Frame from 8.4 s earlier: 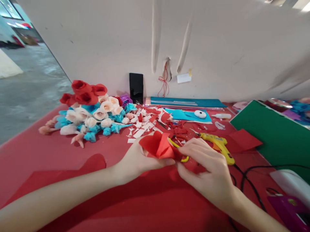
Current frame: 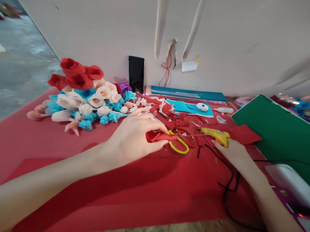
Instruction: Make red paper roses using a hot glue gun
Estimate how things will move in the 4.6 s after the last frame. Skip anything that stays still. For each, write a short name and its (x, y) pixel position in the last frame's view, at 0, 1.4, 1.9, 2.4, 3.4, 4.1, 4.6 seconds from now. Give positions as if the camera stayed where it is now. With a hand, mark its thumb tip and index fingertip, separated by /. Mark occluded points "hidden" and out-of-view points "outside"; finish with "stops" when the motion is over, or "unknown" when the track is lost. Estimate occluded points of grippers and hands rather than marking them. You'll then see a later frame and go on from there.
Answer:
red paper rose: (159, 137) (163, 155) (162, 155) (163, 154) (154, 137) (149, 120) (155, 127)
yellow hot glue gun: (219, 135) (227, 139) stops
left hand: (166, 139)/(165, 135) (172, 159)/(178, 157) (177, 159)/(178, 158) (177, 158)/(179, 155) (169, 141)/(170, 140) (161, 122)/(159, 124) (166, 130)/(163, 129)
right hand: (215, 138)/(222, 141) (192, 156)/(184, 160) (209, 172)/(187, 158) (202, 160)/(194, 153) (226, 139)/(218, 123) (213, 118)/(214, 118) (208, 119)/(210, 123)

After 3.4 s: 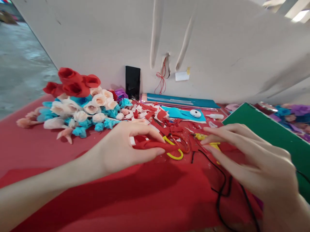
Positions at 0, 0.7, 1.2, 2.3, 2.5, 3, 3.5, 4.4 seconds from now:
red paper rose: (148, 144) (143, 127) (150, 134) (169, 171) (172, 165) (175, 134) (178, 158) (167, 148)
left hand: (162, 147)/(162, 146) (155, 129)/(153, 130) (159, 137)/(157, 136) (164, 171)/(172, 173) (164, 164)/(178, 161) (156, 133)/(166, 111) (157, 138)/(164, 142) (157, 151)/(164, 160)
right hand: (212, 144)/(204, 130) (203, 125)/(204, 124) (199, 126)/(201, 129) (174, 178)/(168, 170) (172, 173)/(170, 176) (175, 149)/(169, 155) (180, 147)/(172, 139) (172, 167)/(165, 169)

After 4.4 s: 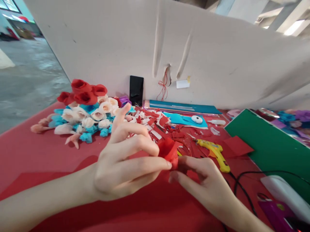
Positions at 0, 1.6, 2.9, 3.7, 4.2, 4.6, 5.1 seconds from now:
red paper rose: (169, 153) (174, 151) (172, 159) (170, 166) (173, 160) (173, 160) (176, 162)
left hand: (160, 156)/(166, 165) (156, 153)/(159, 167) (158, 159)/(156, 166) (168, 177)/(161, 171) (162, 163)/(157, 164) (165, 165)/(159, 162) (168, 170)/(155, 162)
right hand: (173, 173)/(167, 174) (174, 172)/(170, 176) (172, 179)/(157, 185) (175, 186)/(164, 199) (174, 177)/(165, 191) (175, 178)/(168, 193) (180, 182)/(167, 193)

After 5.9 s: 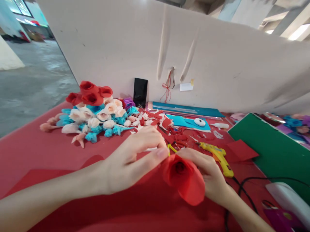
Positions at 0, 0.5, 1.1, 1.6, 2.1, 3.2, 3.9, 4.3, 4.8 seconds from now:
red paper rose: (184, 177) (181, 191) (179, 190) (178, 190) (175, 195) (189, 156) (183, 147) (186, 147) (175, 148)
left hand: (165, 146)/(160, 165) (164, 171)/(163, 184) (166, 180)/(165, 183) (168, 178)/(165, 181) (165, 183)/(154, 190) (170, 151)/(167, 172) (175, 157)/(179, 179) (176, 156)/(172, 176) (167, 149)/(166, 147)
right hand: (178, 169)/(173, 162) (186, 168)/(176, 164) (190, 170)/(178, 163) (188, 172)/(178, 165) (186, 179)/(175, 174) (182, 165)/(179, 165) (182, 161)/(173, 161) (183, 162)/(174, 162) (172, 164)/(171, 161)

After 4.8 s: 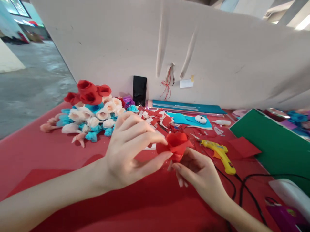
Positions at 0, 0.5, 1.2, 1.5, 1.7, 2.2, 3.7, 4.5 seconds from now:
red paper rose: (174, 146) (177, 150) (177, 155) (179, 149) (180, 148) (170, 162) (166, 163) (160, 173)
left hand: (166, 148)/(164, 146) (160, 147)/(165, 145) (165, 147)/(164, 148) (162, 141)/(165, 145) (165, 146)/(166, 145) (173, 174)/(177, 147) (174, 168)/(179, 153) (170, 183)/(169, 174)
right hand: (172, 163)/(171, 160) (169, 166)/(172, 162) (176, 163)/(178, 162) (175, 163)/(179, 165) (175, 165)/(176, 164) (179, 163)/(179, 160) (184, 163)/(178, 161) (183, 163)/(173, 160)

